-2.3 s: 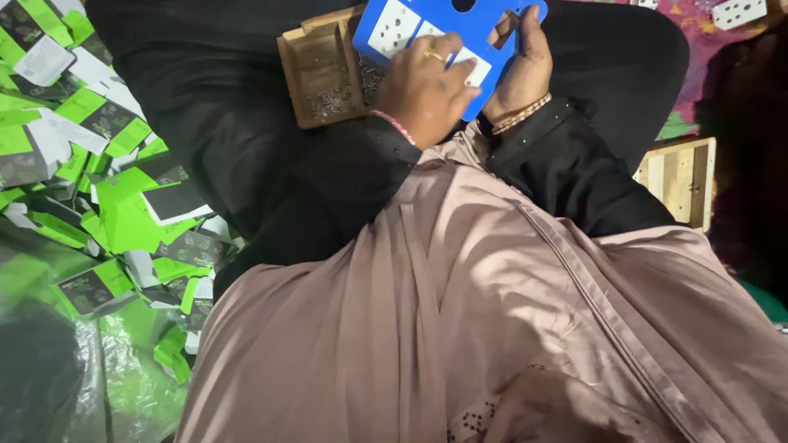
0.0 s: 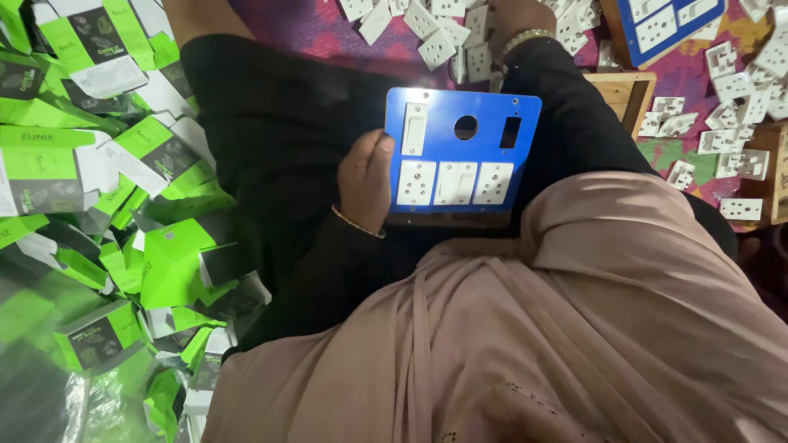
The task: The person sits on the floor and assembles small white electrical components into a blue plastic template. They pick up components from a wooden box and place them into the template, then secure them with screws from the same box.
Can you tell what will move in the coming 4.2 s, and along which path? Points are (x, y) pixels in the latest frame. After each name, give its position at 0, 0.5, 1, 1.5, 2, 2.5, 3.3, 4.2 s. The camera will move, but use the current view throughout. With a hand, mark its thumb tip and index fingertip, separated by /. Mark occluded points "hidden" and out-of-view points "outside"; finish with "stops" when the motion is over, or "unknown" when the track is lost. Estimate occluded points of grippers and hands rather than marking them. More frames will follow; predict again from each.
blue plastic switchboard plate: (462, 151) (460, 152) (452, 135) (434, 83) (443, 86) (455, 90) (439, 93) (439, 130)
white rectangular switch: hidden hidden (511, 20) (606, 99) (526, 172) (525, 181) (519, 192) (620, 246)
left hand: (389, 140)/(396, 135) (385, 144)/(398, 140) (376, 127)/(387, 121) (361, 73)/(376, 64) (376, 55)/(392, 46) (388, 53)/(404, 43) (378, 60)/(391, 53) (384, 79)/(402, 75)

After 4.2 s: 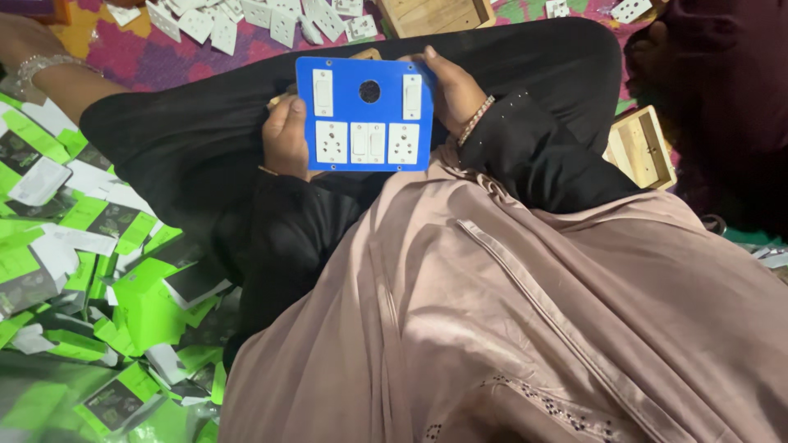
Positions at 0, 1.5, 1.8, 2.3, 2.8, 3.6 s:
blue plastic switchboard plate: (366, 114) hidden (406, 71) (398, 78) (397, 85) (372, 105)
left hand: (296, 99)/(311, 89) (353, 127)/(355, 127) (358, 123)/(359, 124) (356, 142)/(347, 143) (421, 196)/(419, 197) (395, 100)/(392, 93)

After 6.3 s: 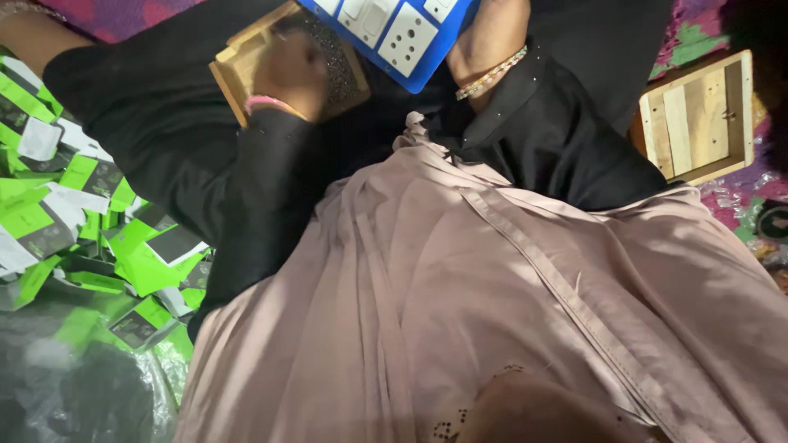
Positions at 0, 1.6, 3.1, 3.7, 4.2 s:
blue plastic switchboard plate: (388, 18) (402, 56) (342, 42) (340, 40) (322, 30)
left hand: (323, 43)/(316, 39) (395, 47)/(403, 34) (231, 16)/(243, 25) (247, 33)/(254, 15) (234, 38)/(238, 15)
right hand: outside (433, 31)/(420, 38) (414, 20)/(410, 31) (412, 2)/(422, 10) outside

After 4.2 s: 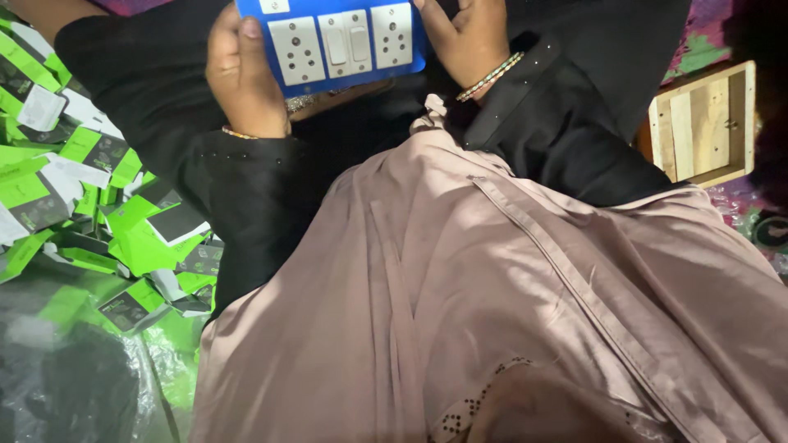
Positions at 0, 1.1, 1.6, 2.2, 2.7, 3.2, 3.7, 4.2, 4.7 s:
blue plastic switchboard plate: (335, 25) (390, 17) (415, 24) (442, 28) (448, 30) (463, 35) (466, 41) (472, 34) (480, 26)
left hand: (248, 25)/(253, 4) (377, 88)/(378, 74) (416, 88)/(413, 71) (439, 104)/(429, 91) (448, 107)/(434, 101) (458, 107)/(440, 101) (466, 116)/(448, 107) (480, 122)/(457, 107) (486, 119)/(464, 96)
right hand: outside outside outside (419, 11)/outside (438, 13)/outside (456, 7)/outside (475, 23)/outside (492, 25)/outside outside

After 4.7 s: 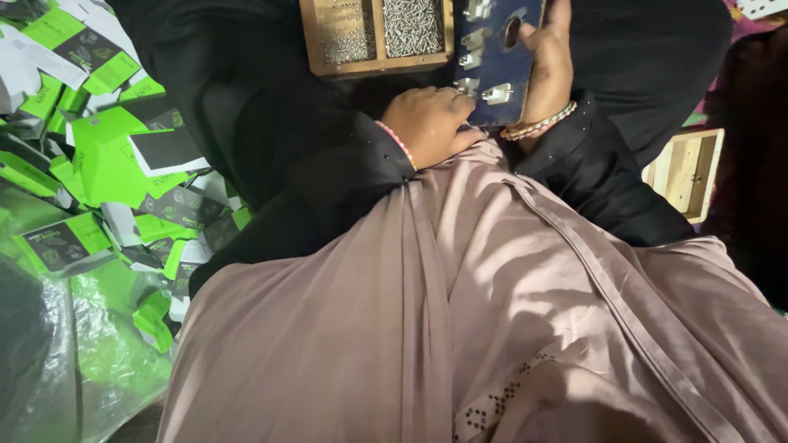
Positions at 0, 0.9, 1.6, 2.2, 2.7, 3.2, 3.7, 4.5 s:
blue plastic switchboard plate: (495, 52) (467, 50) (423, 30) (429, 26) (426, 25) (428, 27) (429, 29) (419, 22)
left hand: (480, 138)/(464, 112) (457, 116)/(441, 107) (406, 68)/(415, 69) (408, 66)/(417, 69) (406, 66)/(415, 69) (406, 66)/(414, 69) (407, 68)/(416, 73) (400, 57)/(409, 60)
right hand: (527, 35)/outside (486, 12)/outside (484, 33)/outside (483, 31)/(492, 15) (478, 30)/(488, 15) (500, 15)/(496, 25) (492, 21)/(492, 27) (480, 39)/(503, 14)

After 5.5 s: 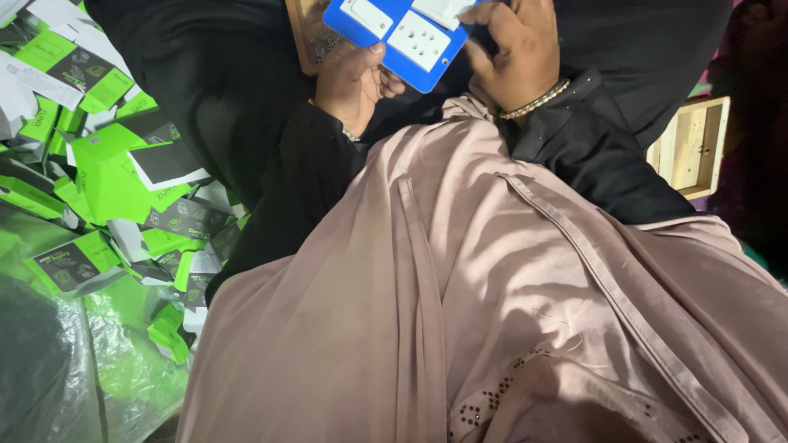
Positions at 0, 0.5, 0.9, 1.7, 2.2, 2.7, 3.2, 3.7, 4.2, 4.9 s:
blue plastic switchboard plate: (401, 17) (405, 17) (405, 18) (411, 15) (402, 31) (391, 59) (389, 64) stops
white rectangular switch: (437, 12) (440, 10) (442, 11) (437, 24) (437, 24) (420, 64) (419, 71) (418, 73) (418, 77) hidden
left hand: (377, 46)/(388, 51) (380, 46)/(390, 49) (382, 45)/(393, 49) (382, 59)/(393, 60) (383, 112)/(369, 127) (432, 82)/(421, 59) (426, 87)/(423, 72) (429, 88)/(411, 78) (419, 66)/(414, 50) (423, 69)/(419, 43)
right hand: (473, 45)/(476, 24) (473, 46)/(476, 25) (471, 46)/(475, 27) (501, 7)/(477, 32) (467, 23)/(449, 33) (439, 44)/(435, 62) (434, 50)/(429, 71) stops

